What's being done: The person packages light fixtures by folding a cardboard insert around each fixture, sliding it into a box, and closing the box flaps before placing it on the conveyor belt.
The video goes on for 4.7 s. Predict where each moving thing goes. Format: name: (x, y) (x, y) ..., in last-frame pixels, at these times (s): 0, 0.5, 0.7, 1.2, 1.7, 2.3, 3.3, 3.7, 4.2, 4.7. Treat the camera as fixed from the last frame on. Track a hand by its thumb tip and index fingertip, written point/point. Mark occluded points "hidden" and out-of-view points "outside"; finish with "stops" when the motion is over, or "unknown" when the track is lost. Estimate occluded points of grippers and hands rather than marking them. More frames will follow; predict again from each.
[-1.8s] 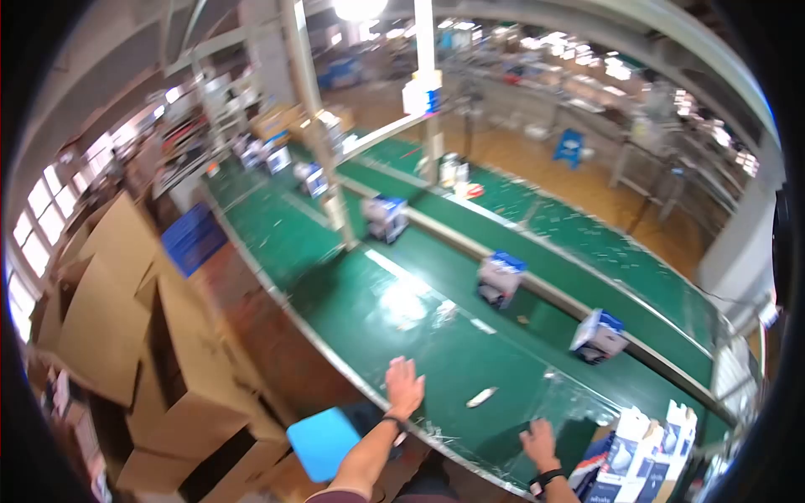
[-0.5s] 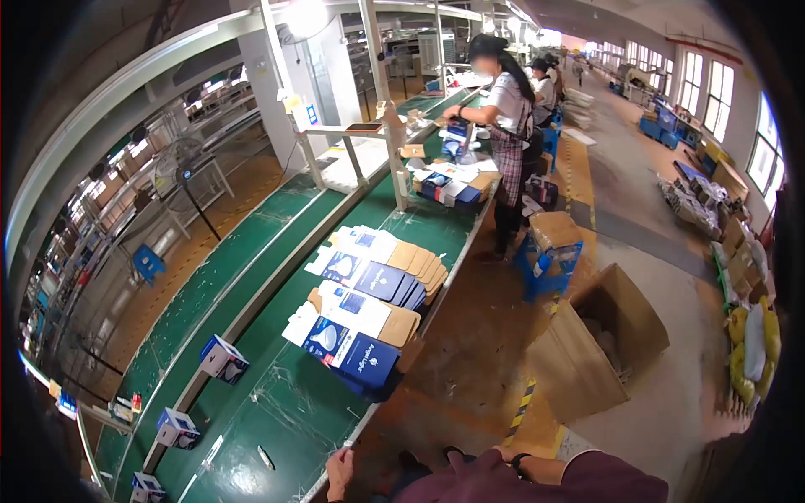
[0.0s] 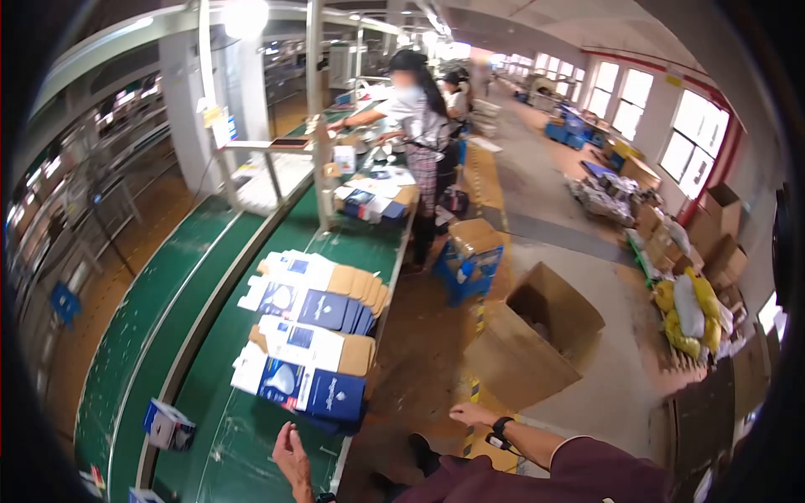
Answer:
blue and white light bulb box: (314, 294) (314, 294) (303, 298) (308, 302) (304, 296) (299, 279) (298, 291) (301, 306) (240, 315) (213, 477)
white bulb with cardboard insert: hidden hidden hidden hidden hidden hidden (307, 197) (332, 177) (366, 219) (261, 444)
left hand: (293, 431)/(290, 423) (315, 328)/(295, 322) (326, 326)/(299, 320) (325, 331)/(299, 326) (264, 267)/(262, 274) (302, 263)/(285, 237) (342, 295)/(311, 283) (308, 302)/(277, 286) (225, 312)/(213, 312) outside
right hand: (449, 414)/(449, 413) (360, 281)/(358, 274) (333, 275)/(338, 268) (326, 282)/(334, 263) (382, 307)/(371, 295) (344, 345)/(329, 331) (315, 187)/(316, 187) (333, 168)/(333, 168) (380, 209)/(374, 204) (270, 420)/(246, 415)

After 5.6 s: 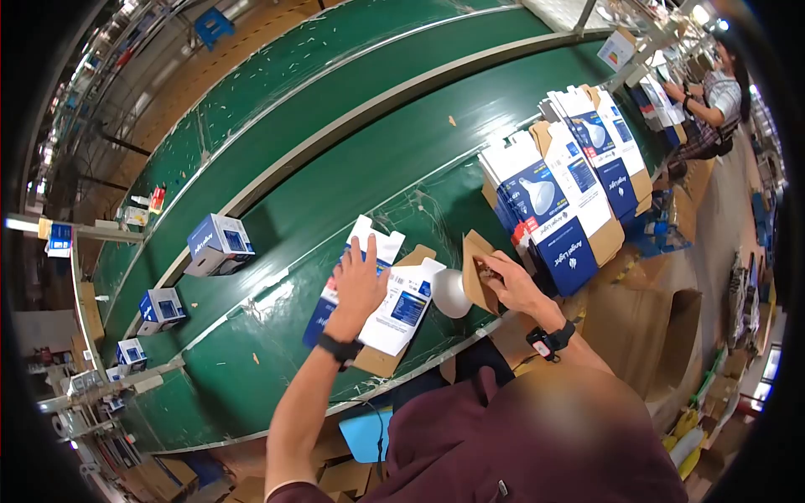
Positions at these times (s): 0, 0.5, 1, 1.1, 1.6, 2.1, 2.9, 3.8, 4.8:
blue and white light bulb box: (377, 299) (377, 301) (407, 329) (405, 332) (397, 342) (407, 340) (417, 335) (398, 352) (404, 343)
white bulb with cardboard insert: (460, 288) (468, 289) (490, 244) (480, 266) (456, 299) (457, 308) (451, 292) (426, 313) (421, 300)
left hand: (383, 270)/(365, 232) (399, 260)/(366, 230) (418, 293)/(398, 255) (416, 300)/(397, 257) (404, 308)/(384, 256) (417, 346)/(395, 277) (460, 331)/(424, 290) (439, 357)/(410, 328) (436, 346)/(403, 314)
right hand: (489, 280)/(477, 259) (493, 282)/(488, 263) (525, 242)/(516, 219) (514, 254)/(502, 232) (493, 279)/(477, 260) (484, 293)/(469, 276) (463, 302)/(440, 290) (435, 308)/(428, 306) (429, 300)/(427, 297)

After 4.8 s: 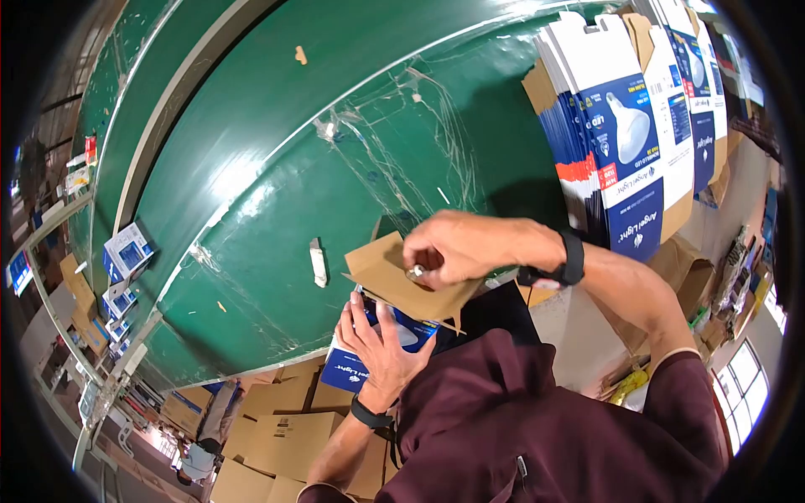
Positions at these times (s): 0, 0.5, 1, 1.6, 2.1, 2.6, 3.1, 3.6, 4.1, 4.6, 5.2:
blue and white light bulb box: (384, 337) (384, 341) (385, 323) (394, 314) (407, 294) (397, 285) (402, 295) (380, 308) (376, 322) (394, 345) (402, 351)
white bulb with cardboard insert: (409, 279) (397, 287) (416, 253) (408, 261) hidden hidden hidden hidden hidden hidden hidden
left hand: (429, 327)/(380, 301) (428, 325)/(372, 297) (425, 321)/(361, 302) (426, 321)/(354, 304) (447, 303)/(368, 286) (433, 305)/(343, 280) (364, 259)/(344, 220) (342, 271)/(365, 260) (346, 281)/(344, 280) (380, 325)/(379, 270) (389, 340)/(376, 284)
right hand: (421, 284)/(419, 271) (408, 291)/(400, 276) (434, 263)/(422, 248) (418, 266)/(404, 266) (406, 283)/(385, 275) (415, 281)/(389, 269) (441, 239)/(451, 211) (406, 231)/(402, 224) (379, 279)/(369, 269) (389, 332)/(389, 293) (395, 351)/(403, 306)

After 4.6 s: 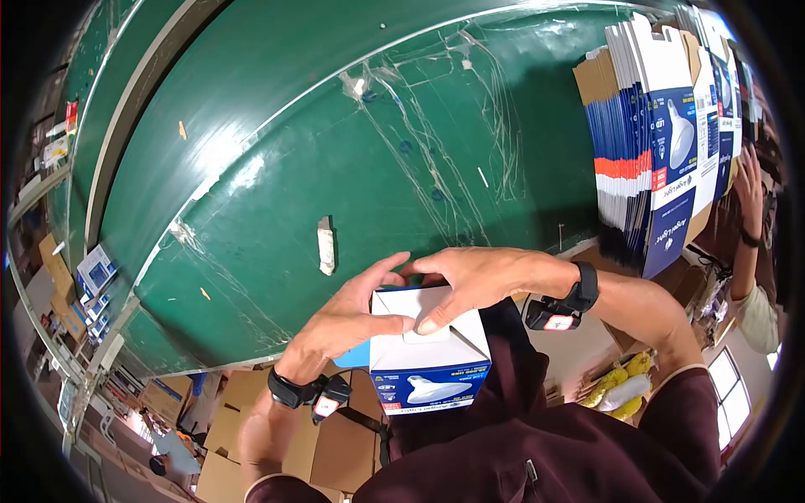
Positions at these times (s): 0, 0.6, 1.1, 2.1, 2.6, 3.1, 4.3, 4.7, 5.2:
blue and white light bulb box: (428, 350) (434, 355) (430, 351) (436, 354) (444, 354) (445, 358) (461, 368) (455, 366) (451, 364)
left hand: (414, 328)/(405, 260) (423, 344)/(397, 276) (421, 387)/(409, 338) (433, 399)/(423, 353) (427, 413)/(387, 334) (428, 416)/(389, 337) (458, 417)/(410, 330) (443, 406)/(399, 329) (432, 412)/(397, 325)
right hand: (428, 337)/(416, 287) (430, 357)/(429, 302) (411, 325)/(432, 314) (432, 333)/(429, 319) (443, 327)/(440, 307) (445, 342)/(438, 324) (458, 357)/(450, 322) (464, 354)/(437, 310) (449, 351)/(424, 315)

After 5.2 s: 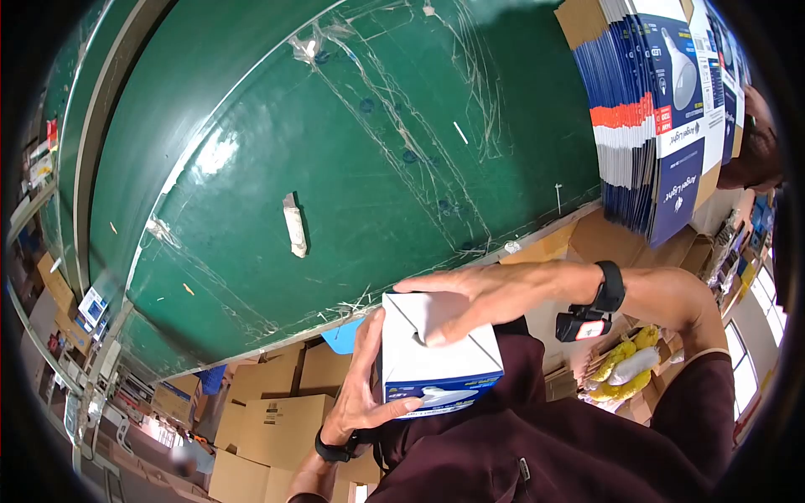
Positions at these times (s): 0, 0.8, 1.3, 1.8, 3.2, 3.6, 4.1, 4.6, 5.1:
blue and white light bulb box: (439, 352) (437, 371) (445, 392) (430, 404) (393, 352) (413, 432) (447, 477) (434, 367) (339, 268)
left hand: (421, 406)/(378, 311) (424, 423)/(371, 324) (439, 450)/(387, 345) (419, 476)/(380, 362) (259, 271)/(316, 236) outside/(246, 488) outside (326, 396)/(346, 335) (267, 434)/(188, 335)
right hand: (431, 341)/(407, 298) (425, 370)/(427, 310) (425, 387)/(427, 321) (432, 389)/(405, 326) (531, 453)/(516, 441) (536, 362)/(529, 340) (587, 396)/(593, 371) (506, 379)/(532, 342) (353, 263)/(370, 227)

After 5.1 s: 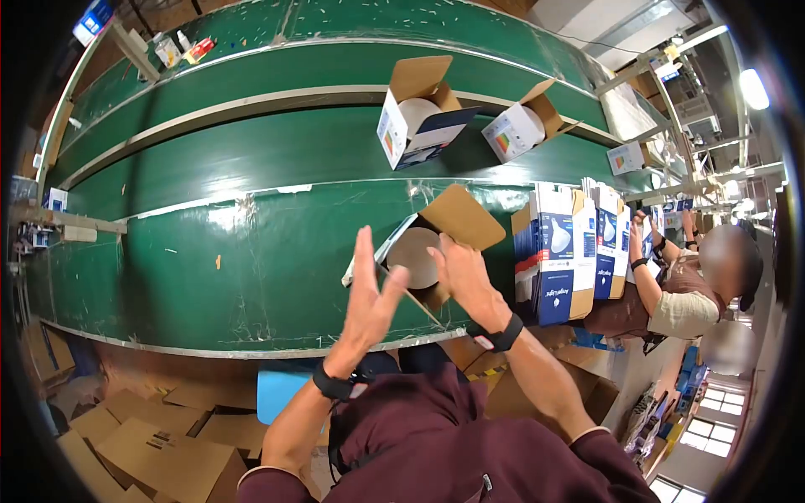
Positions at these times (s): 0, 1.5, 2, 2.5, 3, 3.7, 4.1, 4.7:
blue and white light bulb box: (421, 258) (449, 275) (435, 277) (426, 281) (442, 282) (425, 282) (431, 287) (424, 281)
white bulb with cardboard insert: (414, 258) (442, 288) (436, 270) (429, 276) (444, 282) (417, 283) (429, 291) hidden
left hand: (403, 271)/(365, 232) (465, 283)/(463, 285) (441, 294)/(443, 291) (427, 298)/(427, 297) (480, 247)/(485, 237) (414, 311)/(416, 308) (417, 323)/(420, 319) (418, 327)/(430, 312)
right hand: (433, 253)/(443, 245) (479, 304)/(484, 282) (463, 301)/(480, 283) (435, 307)/(460, 293) (454, 309)/(466, 295) (443, 321)/(439, 296) (452, 315)/(453, 307) (435, 288)/(440, 240)

